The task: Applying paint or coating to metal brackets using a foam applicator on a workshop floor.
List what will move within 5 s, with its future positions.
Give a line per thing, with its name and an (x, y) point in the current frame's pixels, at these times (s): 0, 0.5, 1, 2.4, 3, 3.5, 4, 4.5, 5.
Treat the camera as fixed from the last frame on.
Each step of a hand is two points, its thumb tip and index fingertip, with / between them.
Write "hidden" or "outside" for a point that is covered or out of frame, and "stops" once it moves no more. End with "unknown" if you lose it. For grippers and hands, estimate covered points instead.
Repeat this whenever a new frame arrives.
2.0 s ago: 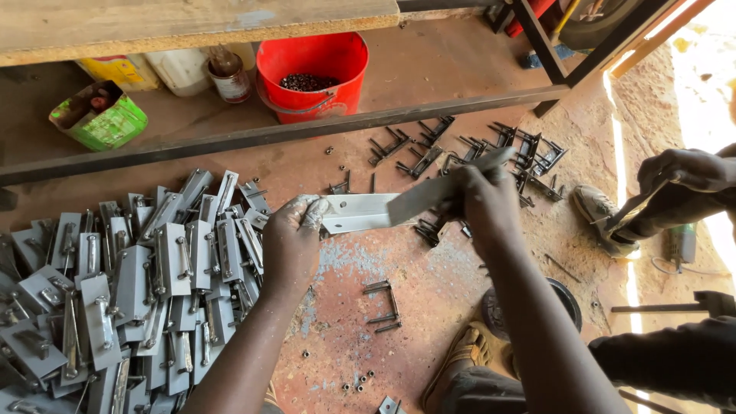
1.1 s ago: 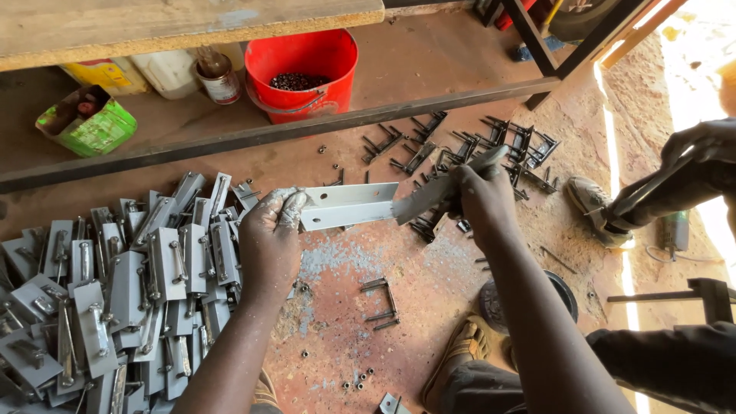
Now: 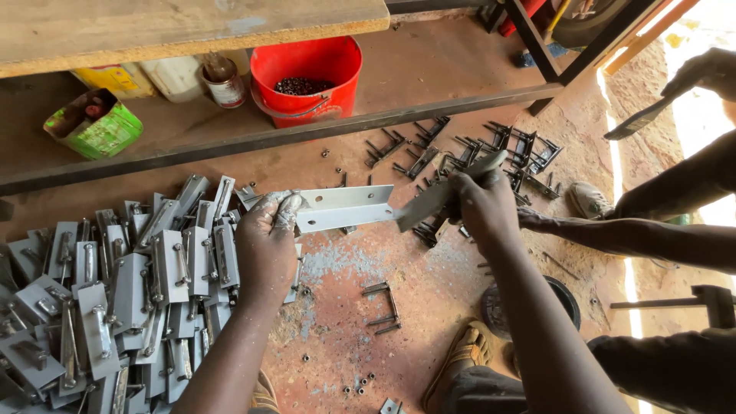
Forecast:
grey angle bracket: (344, 208) (353, 215) (350, 214) (313, 255) (359, 231) (351, 233) (329, 213) (326, 204) (321, 201)
grey paint-covered brush: (449, 191) (391, 187) (399, 179) (455, 168) (400, 187) (399, 206) (427, 209) (420, 200) (443, 192)
left hand: (288, 207)/(293, 200) (314, 202)/(322, 203) (307, 205)/(318, 210) (280, 253)/(292, 245) (317, 230)/(323, 226) (317, 229)/(322, 229) (286, 212)/(289, 207) (280, 203)/(283, 197) (275, 204)/(273, 199)
right hand: (454, 177)/(458, 183) (390, 182)/(398, 178) (404, 174)/(408, 170) (454, 154)/(457, 164) (411, 174)/(408, 181) (393, 203)/(397, 203) (425, 203)/(425, 207) (432, 189)/(429, 194) (450, 181)/(448, 185)

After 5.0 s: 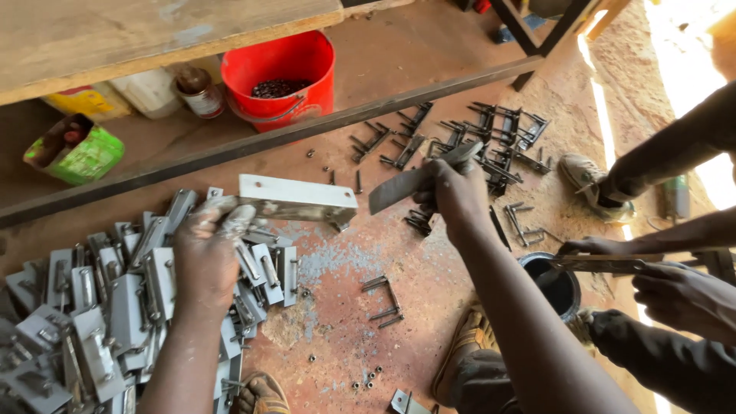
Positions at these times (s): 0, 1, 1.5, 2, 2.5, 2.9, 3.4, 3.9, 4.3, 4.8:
grey angle bracket: (298, 200) (313, 219) (303, 219) (326, 225) (307, 214) (322, 221) (337, 224) (301, 218) (329, 222) (331, 222)
grey paint-covered brush: (423, 177) (400, 172) (373, 194) (356, 191) (384, 179) (392, 185) (361, 194) (354, 193) (351, 187) (385, 190)
left hand: (251, 209)/(249, 204) (265, 230)/(266, 222) (267, 225)/(266, 217) (274, 241)/(281, 229) (265, 225)/(270, 222) (282, 229)/(287, 222) (300, 220)/(305, 216) (279, 226)/(286, 222) (284, 227)/(286, 221) (292, 229)/(296, 221)
right hand: (428, 164)/(428, 168) (400, 162)/(404, 167) (374, 184)/(378, 189) (355, 179)/(363, 176) (384, 168)/(387, 175) (392, 185)/(393, 183) (364, 182)/(368, 186) (349, 186)/(352, 187) (347, 180)/(352, 181) (377, 194)/(382, 194)

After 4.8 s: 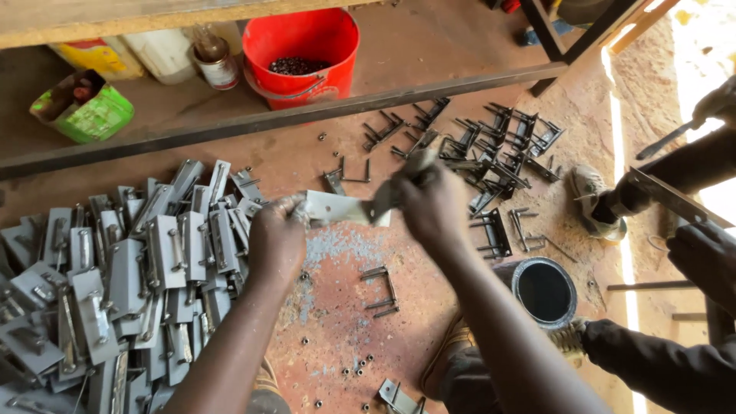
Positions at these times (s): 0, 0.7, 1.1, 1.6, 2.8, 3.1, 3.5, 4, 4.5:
grey angle bracket: (345, 209) (375, 233) (376, 228) (328, 209) (328, 222) (329, 225) (333, 224) (322, 217) (325, 221)
grey paint-covered brush: (403, 183) (406, 185) (417, 167) (435, 213) (395, 285) (392, 285) (399, 300) (459, 238) (404, 238)
square metal U-bolt: (389, 284) (389, 284) (389, 284) (389, 284) (389, 284) (386, 284) (386, 282) (420, 195) (367, 207)
left hand: (306, 213)/(309, 205) (339, 227)/(342, 222) (330, 221)/(337, 217) (283, 208)/(288, 199) (294, 219)/(303, 214) (296, 221)/(304, 215) (302, 214)/(309, 206) (285, 194)/(289, 192) (286, 199)/(288, 198)
right hand: (395, 186)/(399, 186) (398, 182)/(399, 187) (421, 152)/(418, 158) (417, 197)/(412, 199) (390, 295)/(396, 296) (385, 289)/(390, 292) (385, 291)/(395, 286) (420, 211)/(424, 203) (375, 226)/(370, 222)

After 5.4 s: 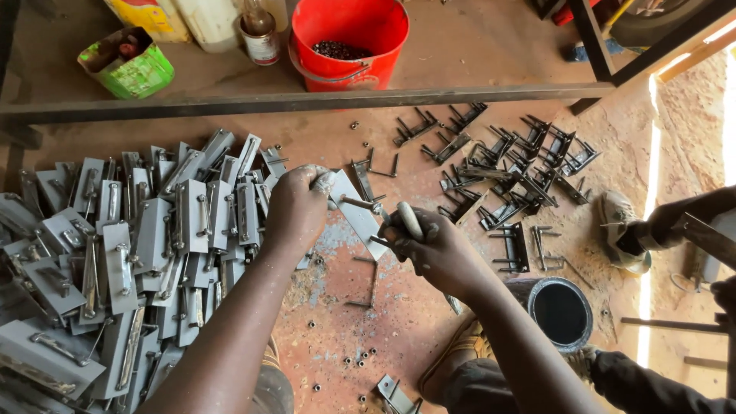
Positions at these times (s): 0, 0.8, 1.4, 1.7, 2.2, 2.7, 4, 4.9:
grey angle bracket: (358, 214) (364, 222) (368, 220) (369, 228) (386, 228) (400, 284) (409, 212) (393, 212)
grey paint-covered brush: (424, 247) (428, 245) (432, 242) (428, 248) (434, 238) (460, 242) (460, 255) (431, 263)
square metal U-bolt: (384, 221) (391, 229) (399, 228) (396, 233) (385, 229) hidden (421, 238) hidden
left hand: (326, 181)/(332, 188) (335, 186)/(338, 189) (332, 193)/(340, 192) (339, 194)/(343, 191) (359, 189)/(361, 193) (396, 260)/(407, 272) (351, 227)/(356, 220) (405, 219)/(395, 244)
right hand: (396, 242)/(390, 241) (387, 229)/(387, 231) (390, 230)/(394, 225) (388, 232)/(393, 225) (385, 234)/(422, 215) (418, 231)/(408, 217) (425, 224)/(425, 225) (402, 221)/(401, 224)

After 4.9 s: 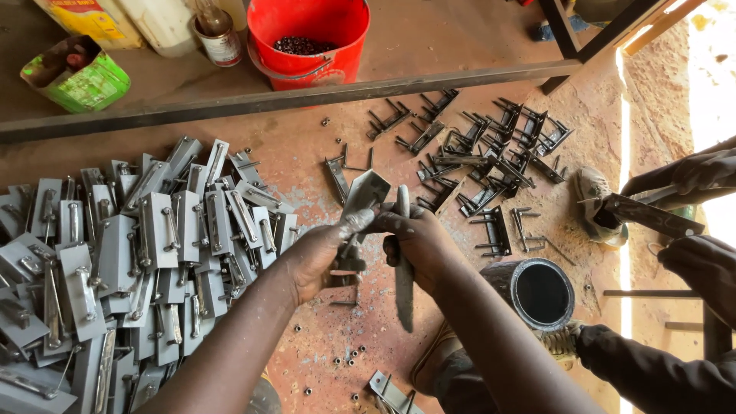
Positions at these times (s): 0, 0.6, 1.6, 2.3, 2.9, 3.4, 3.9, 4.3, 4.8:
grey angle bracket: (361, 207) (307, 235) (308, 245) (312, 240) (311, 244) (326, 194) (306, 158) (302, 162) (293, 168)
grey paint-covered brush: (404, 255) (388, 235) (368, 230) (363, 237) (372, 213) (457, 154) (449, 168) (445, 185) (442, 188)
left hand: (373, 213)/(368, 239) (313, 236)/(279, 248) (316, 242)/(280, 258) (309, 236)/(285, 248) (312, 215)/(293, 239) (320, 194)/(330, 219) (323, 201)/(266, 135) (330, 204)/(256, 121) (324, 212)/(258, 117)
right hand: (370, 215)/(370, 218) (386, 211)/(392, 226) (366, 225)/(368, 229) (363, 236)/(362, 241) (372, 224)/(377, 220) (476, 141)/(476, 159) (489, 138)/(458, 166) (459, 163)/(459, 183) (460, 164)/(457, 177)

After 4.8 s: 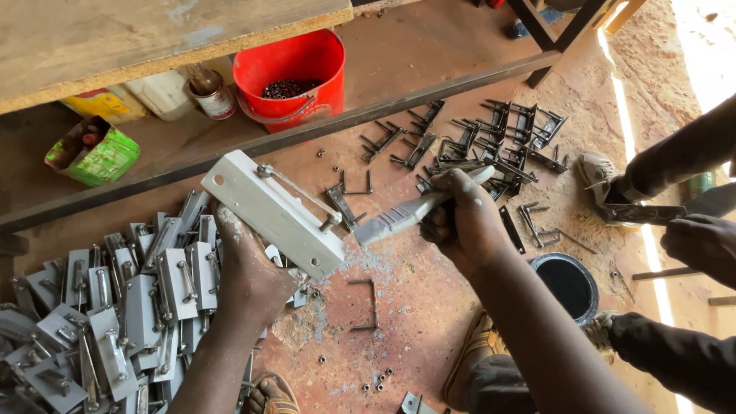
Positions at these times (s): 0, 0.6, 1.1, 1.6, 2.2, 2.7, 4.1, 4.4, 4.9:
grey angle bracket: (274, 214) (258, 213) (284, 212) (389, 271) (279, 204) (299, 233) (346, 232) (353, 238) (350, 237)
grey paint-covered brush: (423, 206) (392, 229) (380, 225) (429, 186) (426, 228) (386, 300) (432, 264) (432, 272) (431, 266)
square metal U-bolt: (300, 193) (286, 188) (305, 200) (402, 268) (292, 189) (317, 228) (359, 232) (368, 241) (367, 239)
square metal U-bolt: (374, 304) (374, 304) (374, 304) (374, 304) (374, 304) (374, 304) (363, 228) (367, 240) (374, 237)
left hand: (310, 249)/(234, 174) (307, 248)/(234, 187) (293, 258)/(256, 216) (378, 324)/(371, 272) (310, 224)/(267, 212) (322, 266)/(275, 244) (345, 276)/(324, 224) (348, 283)/(330, 230) (349, 284)/(328, 224)
right hand: (436, 181)/(435, 193) (401, 207)/(406, 213) (378, 211)/(375, 226) (436, 164)/(438, 181) (408, 198)/(412, 220) (375, 311)/(395, 308) (398, 231)/(397, 231) (398, 239)/(393, 237) (394, 242)/(391, 239)

